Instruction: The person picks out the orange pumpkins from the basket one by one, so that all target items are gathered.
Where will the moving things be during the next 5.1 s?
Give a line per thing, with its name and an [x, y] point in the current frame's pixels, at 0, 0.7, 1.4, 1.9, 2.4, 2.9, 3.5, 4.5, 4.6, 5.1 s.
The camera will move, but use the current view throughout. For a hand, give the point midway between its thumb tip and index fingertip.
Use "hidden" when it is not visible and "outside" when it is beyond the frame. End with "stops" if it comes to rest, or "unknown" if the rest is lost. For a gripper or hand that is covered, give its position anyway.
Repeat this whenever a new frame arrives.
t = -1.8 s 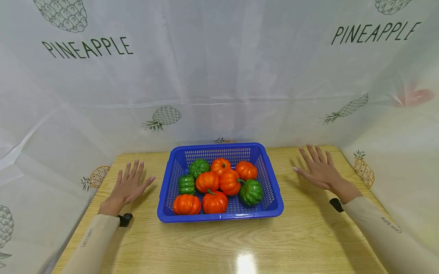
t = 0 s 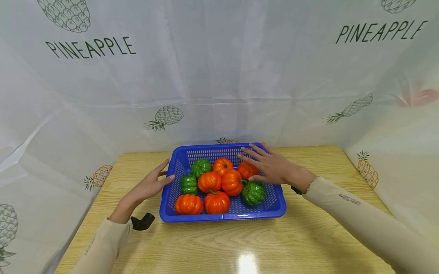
small orange pumpkin: [248, 171] [248, 171] [248, 173] [249, 169] [252, 163] [259, 154] [277, 148] [289, 156] [289, 157] [287, 160]
right hand: [246, 169] [243, 173] [245, 177] [246, 172] [251, 167] [263, 156] [283, 150] [295, 157] [295, 158] [294, 161]

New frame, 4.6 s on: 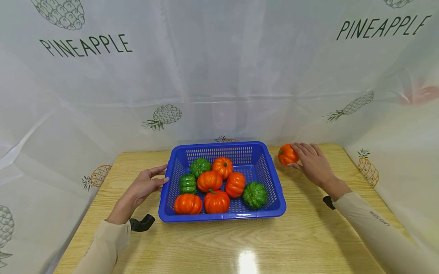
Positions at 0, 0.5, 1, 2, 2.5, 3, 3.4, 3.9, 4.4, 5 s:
right hand: [295, 156] [294, 160] [299, 160] [301, 161] [301, 152] [271, 154] [249, 165] [235, 176] [233, 186] [234, 180]

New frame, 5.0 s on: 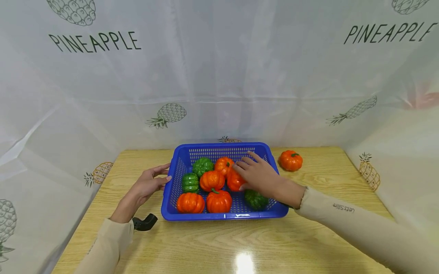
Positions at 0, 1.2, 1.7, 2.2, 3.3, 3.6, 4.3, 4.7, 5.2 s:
orange pumpkin: [238, 179] [276, 159] [298, 153] [310, 154] [314, 157] [314, 158] [312, 159] [312, 160] [313, 162]
right hand: [237, 180] [283, 159] [305, 154] [320, 156] [322, 157] [322, 158] [320, 160] [321, 162] [322, 164]

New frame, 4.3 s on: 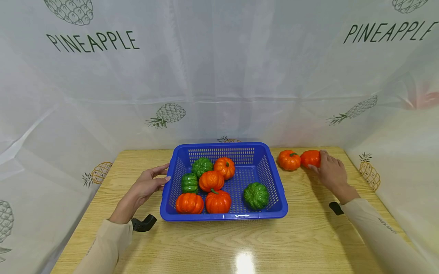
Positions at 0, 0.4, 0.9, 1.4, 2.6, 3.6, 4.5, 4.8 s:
right hand: [320, 160] [321, 162] [322, 165] [322, 164] [247, 163] [215, 185] [209, 188] [210, 187]

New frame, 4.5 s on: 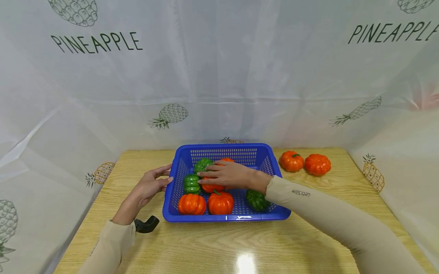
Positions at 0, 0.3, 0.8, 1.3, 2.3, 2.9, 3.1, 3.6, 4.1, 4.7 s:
orange pumpkin: [213, 183] [214, 182] [219, 178] [231, 171] [275, 164] [305, 164] [315, 164] [333, 165] [343, 165] [348, 165]
right hand: [211, 189] [212, 188] [219, 182] [234, 176] [278, 166] [310, 165] [321, 167] [341, 167] [353, 166] [355, 164]

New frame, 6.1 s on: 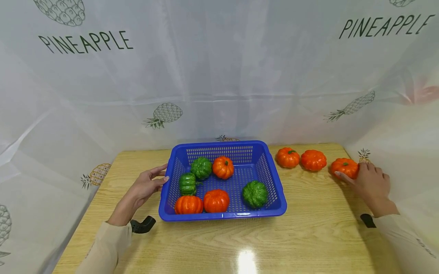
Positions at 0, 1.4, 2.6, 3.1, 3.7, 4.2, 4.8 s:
orange pumpkin: [344, 169] [336, 162] stops
orange pumpkin: [216, 202] [216, 202] [216, 202] [216, 202] [216, 204] [217, 202] [225, 196]
right hand: [356, 170] [322, 152] [230, 187] [218, 207] [216, 210] [218, 202] [225, 201]

